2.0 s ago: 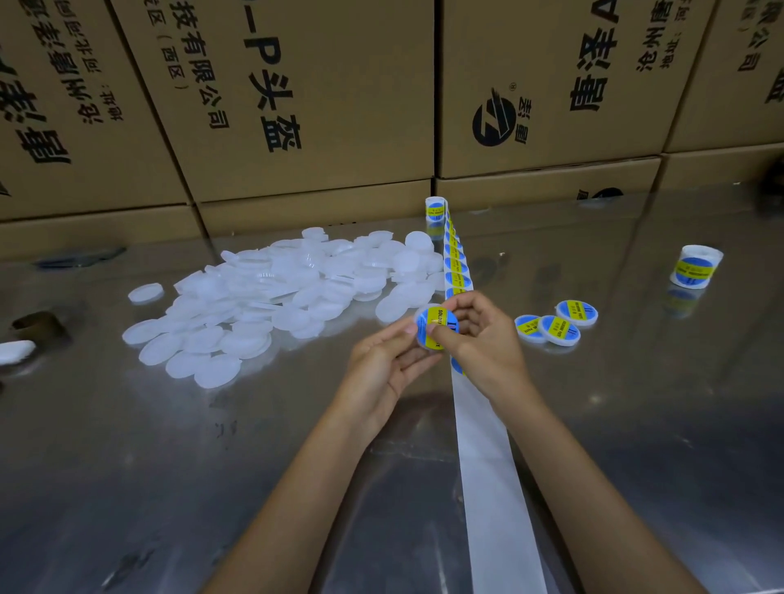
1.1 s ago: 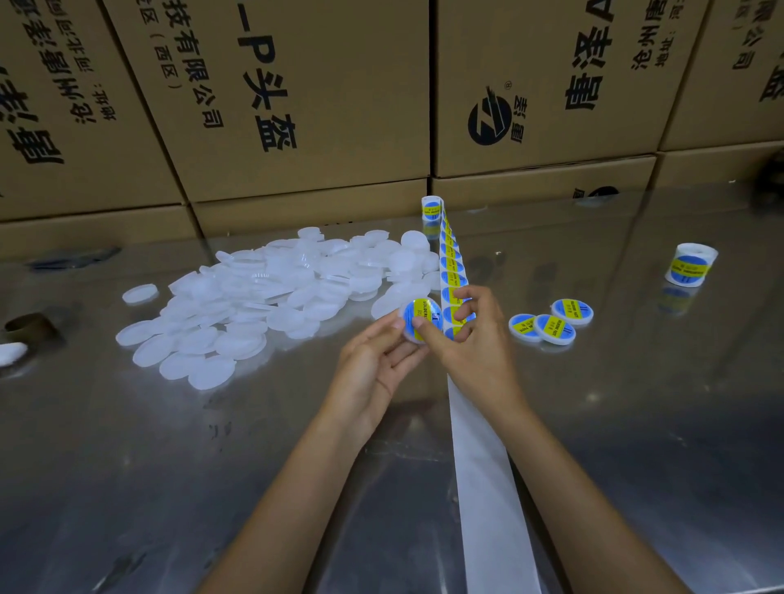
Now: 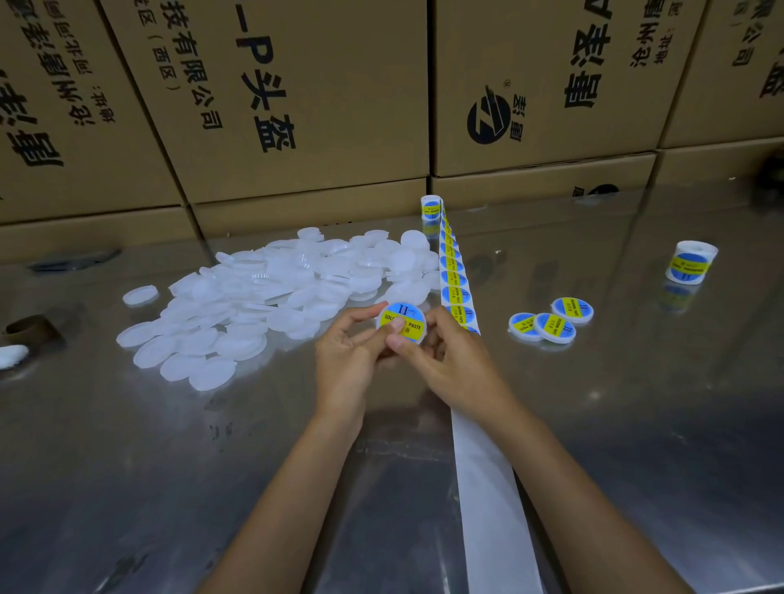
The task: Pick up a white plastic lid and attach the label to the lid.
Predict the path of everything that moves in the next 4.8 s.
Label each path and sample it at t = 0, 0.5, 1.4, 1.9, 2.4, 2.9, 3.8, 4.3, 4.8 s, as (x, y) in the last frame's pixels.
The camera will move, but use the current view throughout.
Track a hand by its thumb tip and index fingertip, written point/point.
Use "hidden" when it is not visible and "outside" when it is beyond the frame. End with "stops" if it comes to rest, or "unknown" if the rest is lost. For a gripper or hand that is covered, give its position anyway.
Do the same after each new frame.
white plastic lid: (402, 325) (419, 335) (422, 334) (405, 337) (413, 339) (399, 348) (583, 334) stops
white plastic lid: (387, 307) (387, 307) (387, 307) (387, 307) (387, 307) (387, 307) (387, 307) (387, 308) (417, 327)
round blue and yellow label: (402, 323) (419, 335) (422, 334) (405, 337) (413, 339) (399, 347) (583, 333) stops
left hand: (402, 320)/(388, 307) (416, 330)/(410, 312) (414, 341)/(420, 309) (399, 326)/(400, 313) (405, 337)/(415, 311) (385, 320)/(400, 324) (365, 306)/(359, 304) (388, 309)/(379, 305) (419, 325)/(425, 319)
right hand: (392, 339)/(416, 342) (434, 313)/(445, 344) (435, 309)/(446, 357) (396, 332)/(425, 357) (421, 318)/(432, 361) (398, 337)/(421, 373) (511, 320)/(499, 310) (472, 317)/(465, 317) (435, 331)/(433, 325)

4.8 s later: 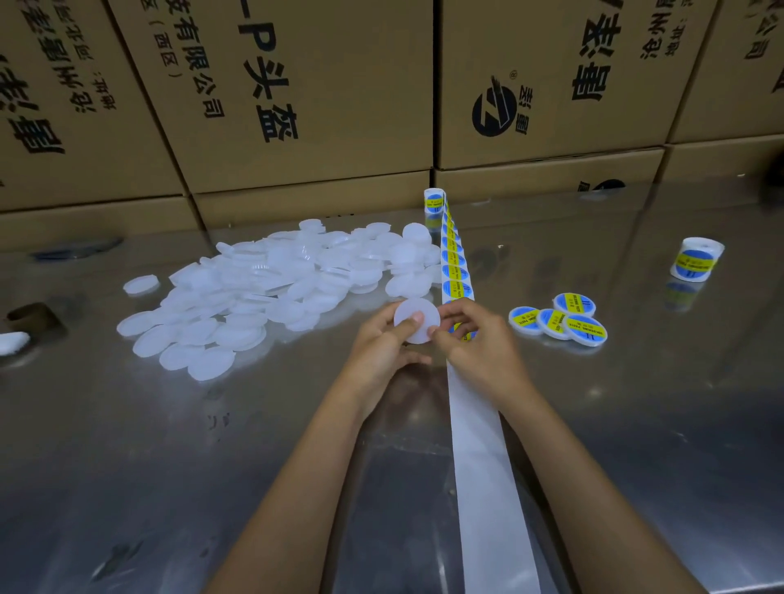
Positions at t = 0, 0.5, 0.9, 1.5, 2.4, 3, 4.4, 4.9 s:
white plastic lid: (416, 320) (414, 312) (418, 320) (416, 321) (444, 307) (460, 312) (460, 326) (448, 316)
round blue and yellow label: (463, 358) (463, 358) (452, 372) (453, 360) (470, 314) (467, 315) (461, 326) (448, 315)
left hand: (418, 319)/(425, 312) (415, 307)/(423, 301) (418, 310)/(427, 304) (415, 313)/(422, 309) (436, 312)/(444, 288) (446, 318)/(459, 293) (461, 334)/(459, 301) (444, 307)/(436, 297)
right hand: (435, 324)/(433, 318) (454, 364)/(452, 335) (447, 380)/(455, 355) (451, 355)/(454, 347) (463, 319)/(472, 303) (459, 317)/(470, 303) (481, 306)/(477, 331) (433, 328)/(444, 299)

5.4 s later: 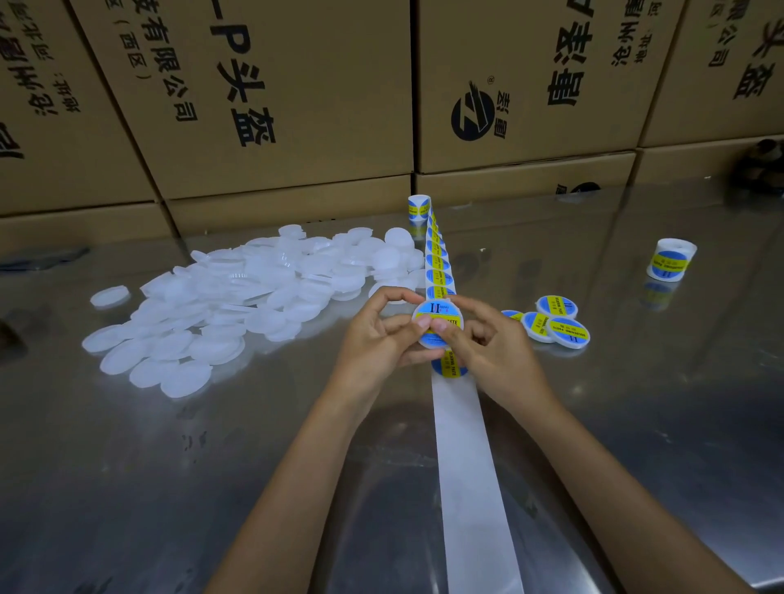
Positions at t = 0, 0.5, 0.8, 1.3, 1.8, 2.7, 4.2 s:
white plastic lid: (437, 323) (436, 333) (437, 337) (445, 338) (434, 340) (422, 345) (531, 295)
round blue and yellow label: (437, 323) (436, 333) (437, 337) (445, 338) (434, 340) (422, 344) (531, 294)
left hand: (430, 316)/(426, 302) (435, 316)/(429, 311) (426, 303)/(435, 313) (451, 343)/(446, 308) (431, 317)/(429, 315) (415, 309)/(422, 320) (379, 289)/(379, 279)
right hand: (436, 317)/(440, 297) (455, 312)/(455, 348) (427, 329)/(450, 352) (460, 306)/(477, 358) (416, 352)/(456, 355) (429, 327)/(458, 370) (474, 315)/(467, 327)

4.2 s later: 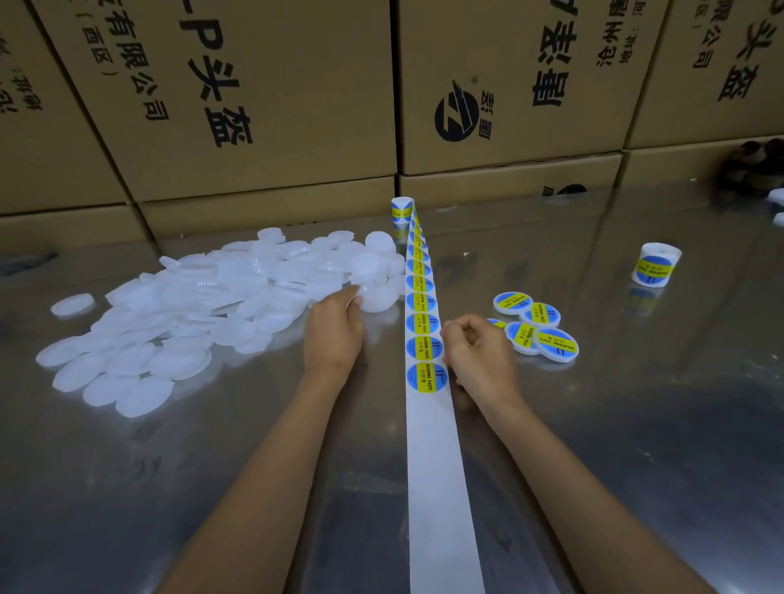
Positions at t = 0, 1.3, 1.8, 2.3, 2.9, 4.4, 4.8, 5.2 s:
white plastic lid: (374, 298) (376, 330) (375, 337) (375, 336) (375, 333) (406, 339) (411, 343) (419, 353)
round blue and yellow label: (426, 377) (426, 377) (417, 376) (417, 376) (434, 331) (406, 339) (411, 343) (419, 353)
long label backing strip: (430, 402) (430, 402) (423, 411) (425, 415) (414, 405) (432, 414) stops
left hand: (354, 297)/(356, 286) (376, 332)/(382, 305) (374, 337)/(381, 311) (372, 339)/(379, 312) (374, 333)/(380, 306) (392, 330)/(412, 307) (397, 325)/(418, 307) (420, 359)/(420, 317)
right hand: (453, 325)/(445, 337) (418, 375)/(415, 346) (414, 373)/(416, 355) (415, 373)/(414, 364) (430, 333)/(434, 315) (397, 342)/(435, 305) (413, 325)/(440, 360) (436, 317)/(438, 351)

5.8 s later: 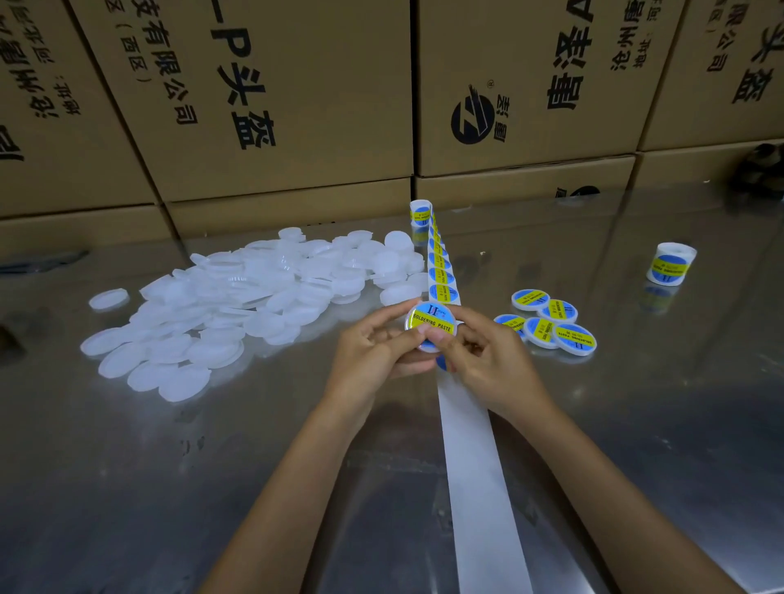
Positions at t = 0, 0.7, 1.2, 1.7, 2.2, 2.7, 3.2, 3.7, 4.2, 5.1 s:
white plastic lid: (430, 326) (421, 349) (438, 344) (432, 343) (432, 336) (523, 299) (570, 311) stops
white plastic lid: hidden hidden hidden hidden hidden hidden (405, 294) (402, 293) (427, 329) (419, 327)
round blue and yellow label: (430, 326) (421, 348) (438, 344) (432, 343) (432, 336) (523, 299) (570, 310) stops
round blue and yellow label: (452, 360) (452, 360) (452, 360) (452, 360) (452, 360) (452, 360) (452, 360) (452, 360) (452, 360) (442, 376)
left hand: (429, 326)/(423, 302) (411, 307)/(429, 331) (444, 351)/(444, 316) (422, 316)/(437, 320) (435, 330)/(430, 309) (394, 332)/(398, 316) (404, 317)/(396, 283) (392, 292)/(397, 291) (423, 323)/(427, 318) (413, 321)/(420, 317)
right hand: (429, 324)/(424, 313) (415, 342)/(417, 344) (448, 314)/(442, 344) (422, 340)/(420, 323) (447, 315)/(456, 361) (527, 307)/(505, 325) (522, 329)/(508, 318) (470, 324)/(461, 318) (462, 321)/(452, 308) (442, 375)/(443, 361)

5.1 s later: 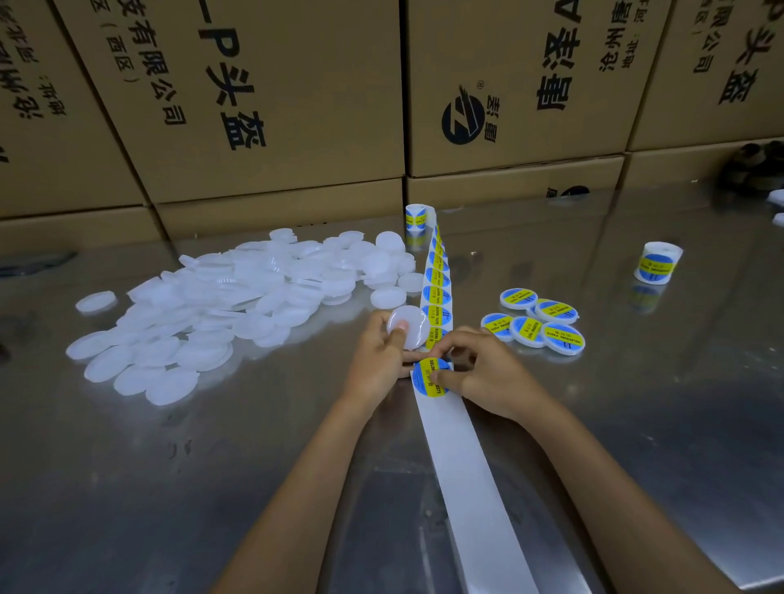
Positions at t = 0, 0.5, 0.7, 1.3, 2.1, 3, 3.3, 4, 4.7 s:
white plastic lid: (408, 327) (421, 328) (437, 325) (448, 327) (445, 321) (434, 328) (428, 334) (446, 332) (445, 338)
round blue and yellow label: (431, 376) (451, 327) (451, 327) (453, 328) (447, 320) (434, 328) (428, 333) (446, 332) (445, 338)
left hand: (402, 322)/(409, 317) (417, 326)/(429, 314) (429, 323)/(446, 312) (434, 330)/(449, 313) (430, 323)/(448, 312) (444, 331)/(423, 311) (420, 306)/(415, 316) (448, 334)/(438, 310) (442, 337)/(442, 313)
right hand: (431, 375)/(432, 361) (446, 331)/(453, 317) (443, 331)/(455, 316) (437, 330)/(454, 317) (430, 323)/(450, 334) (455, 308)/(436, 330) (418, 337)/(426, 328) (460, 302)/(446, 334) (448, 319)/(438, 318)

